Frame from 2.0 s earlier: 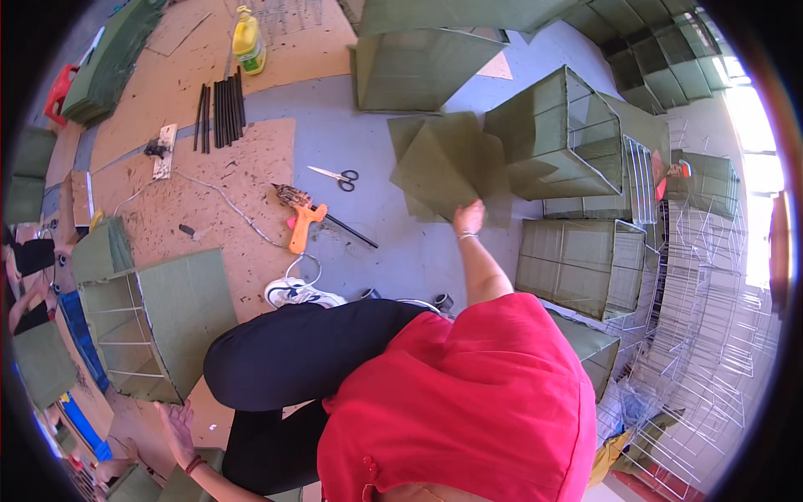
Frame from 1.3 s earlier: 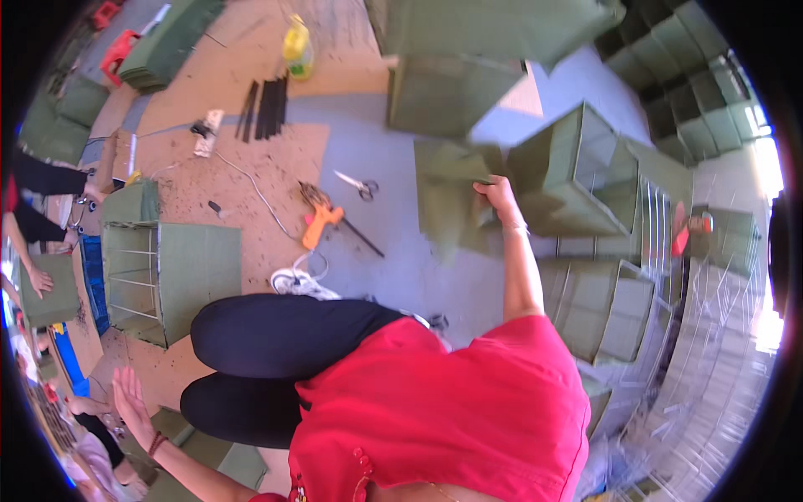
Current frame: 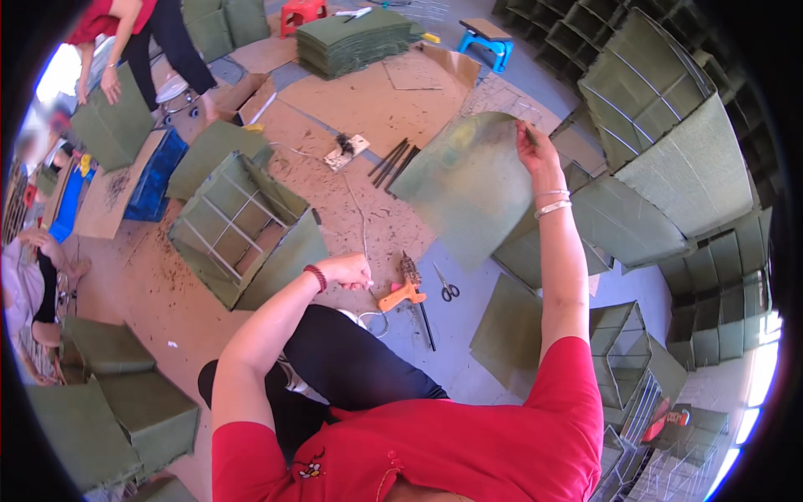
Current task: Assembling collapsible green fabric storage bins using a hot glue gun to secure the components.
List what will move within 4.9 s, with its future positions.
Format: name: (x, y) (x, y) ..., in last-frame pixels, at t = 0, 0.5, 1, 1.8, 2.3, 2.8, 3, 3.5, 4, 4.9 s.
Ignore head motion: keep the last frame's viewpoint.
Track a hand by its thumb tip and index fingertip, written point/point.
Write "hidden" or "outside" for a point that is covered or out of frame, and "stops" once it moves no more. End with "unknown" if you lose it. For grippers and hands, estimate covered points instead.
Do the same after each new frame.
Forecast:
green mesh fabric sheet: (467, 186) (517, 110) (520, 110) (367, 133) (374, 94) (199, 133) (201, 187) (225, 218) (228, 226) (235, 231)
left hand: (369, 280)/(364, 285) (373, 233)/(362, 212) (336, 245)/(343, 261) (199, 383)/(174, 365) (288, 88)/(295, 92) (149, 169)/(151, 156) (162, 257)/(164, 234) (205, 303)/(204, 282) (214, 313)/(212, 291) (231, 326)/(228, 304)
right hand: (529, 119)/(526, 120) (608, 64)/(599, 58) (626, 63)/(618, 58) (433, 20)/(428, 21) (429, 38)/(421, 39) (261, 98)/(261, 103) (251, 132)/(252, 136) (281, 158)/(282, 160) (293, 169)/(303, 172) (305, 177)/(315, 181)

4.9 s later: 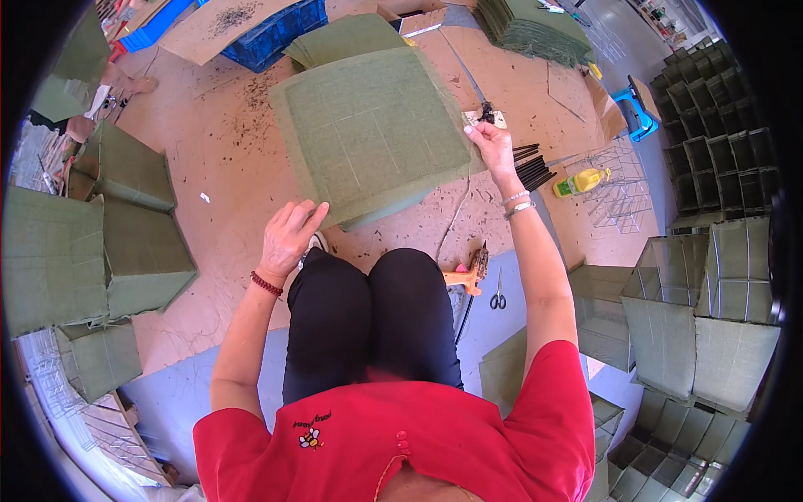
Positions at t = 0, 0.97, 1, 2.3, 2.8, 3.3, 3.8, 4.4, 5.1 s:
green fabric wire-frame bin: (374, 148) (374, 148) (374, 148) (374, 148) (374, 148) (374, 148) (374, 148) (377, 131) (387, 133)
left hand: (309, 228)/(324, 205) (309, 232)/(319, 215) (309, 232)/(319, 215) (296, 178)/(297, 178) (287, 129)/(290, 133) (282, 95)/(282, 98) (313, 79)/(310, 59) (311, 86)/(308, 91) (318, 84)/(314, 91)
right hand: (465, 128)/(468, 137) (466, 128)/(468, 137) (466, 127)/(468, 136) (462, 117)/(461, 127) (443, 89)/(447, 102) (417, 54)/(419, 57) (473, 79)/(467, 85) (429, 177)/(438, 159) (490, 212)/(473, 210)

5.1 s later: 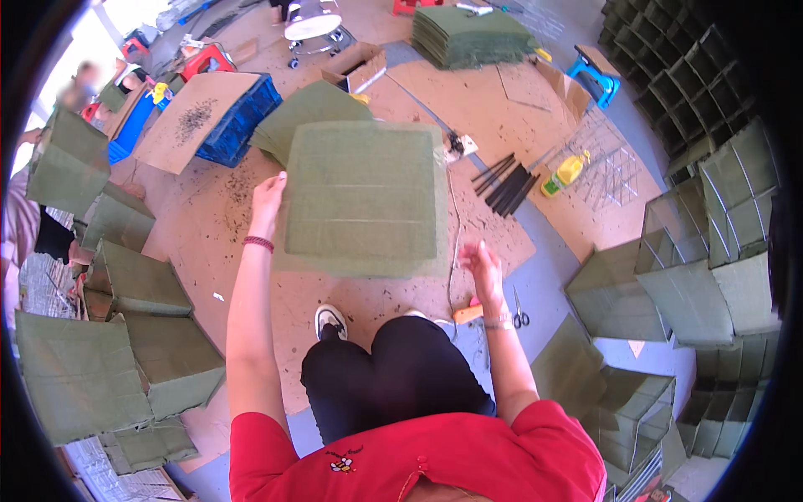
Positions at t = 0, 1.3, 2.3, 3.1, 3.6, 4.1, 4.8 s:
orange hot glue gun: (472, 311) (475, 300) (498, 228) (487, 234) (489, 218) (487, 194) (480, 157)
left hand: (284, 174)/(284, 180) (385, 268)/(384, 222) (394, 259)/(387, 220) unknown
right hand: (480, 244)/(465, 248) (460, 302)/(459, 305) (495, 276)/(501, 261) (490, 279)/(498, 269) (493, 258)/(500, 251) (489, 232)/(497, 229) (479, 192)/(490, 192)

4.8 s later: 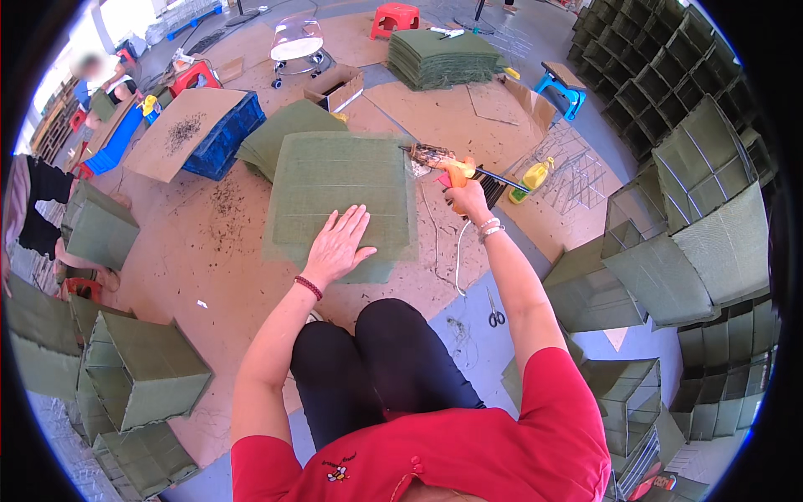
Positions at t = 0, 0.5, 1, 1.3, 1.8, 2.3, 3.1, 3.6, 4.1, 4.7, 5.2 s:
orange hot glue gun: (447, 163) (445, 161) (444, 158) (442, 156) (447, 183) (454, 219) (455, 242) (452, 211) (446, 170) (449, 184) (452, 226)
right hand: (447, 194)/(457, 196) (447, 190)/(458, 192) (444, 186)/(455, 188) (443, 183)/(453, 186) (452, 218)/(461, 214) (458, 255)/(466, 250) (462, 281)/(468, 274) (458, 247)/(464, 243) (449, 204)/(456, 203) (457, 220)/(464, 217) (458, 265)/(466, 258)

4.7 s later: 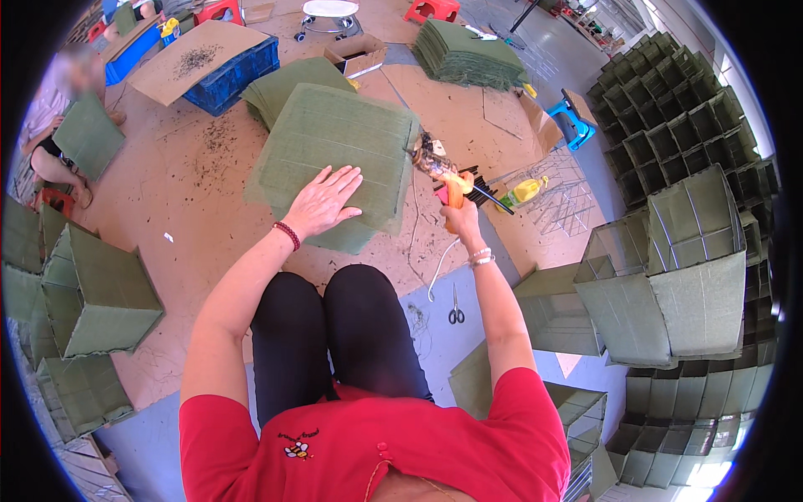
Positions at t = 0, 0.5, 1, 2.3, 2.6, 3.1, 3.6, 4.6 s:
green mesh fabric sheet: (338, 154) (338, 154) (338, 154) (352, 137) (350, 139) stops
green fabric wire-frame bin: (338, 172) (338, 172) (338, 172) (353, 167) (349, 168) (344, 166) stops
orange hot glue gun: (444, 172) (438, 213) (437, 236) (467, 254) (420, 260) (344, 235) (333, 230) (335, 228)
right hand: (444, 209)/(450, 208) (435, 251)/(444, 247) (433, 275)/(439, 270) (455, 273)/(457, 251) (401, 287)/(405, 263) (334, 267)/(331, 249) (320, 255)/(326, 246) (320, 252)/(327, 244)

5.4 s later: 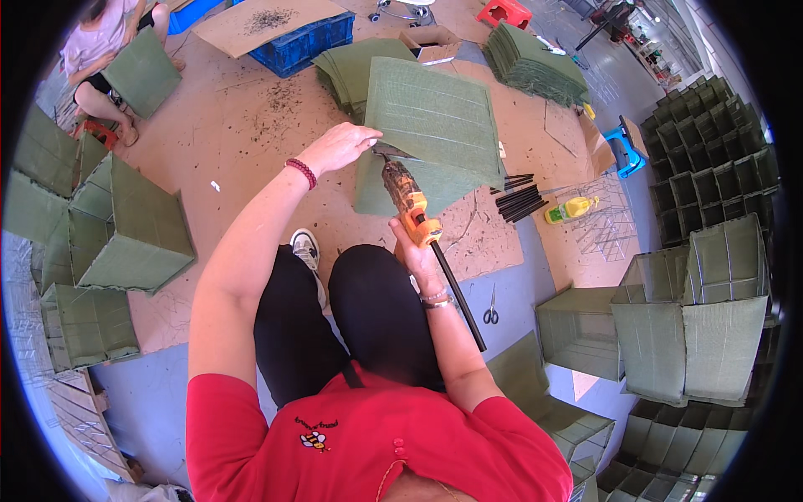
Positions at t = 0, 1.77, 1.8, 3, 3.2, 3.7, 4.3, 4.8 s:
orange hot glue gun: (410, 203) (427, 209) (427, 209) (439, 212) (443, 213) (448, 215) (445, 213) (454, 216)
right hand: (392, 223)/(396, 219) (406, 224)/(405, 225) (406, 224)/(405, 225) (419, 226)/(420, 225) (423, 225)/(420, 228) (429, 225)/(425, 228) (426, 224)/(423, 227) (435, 225)/(436, 224)

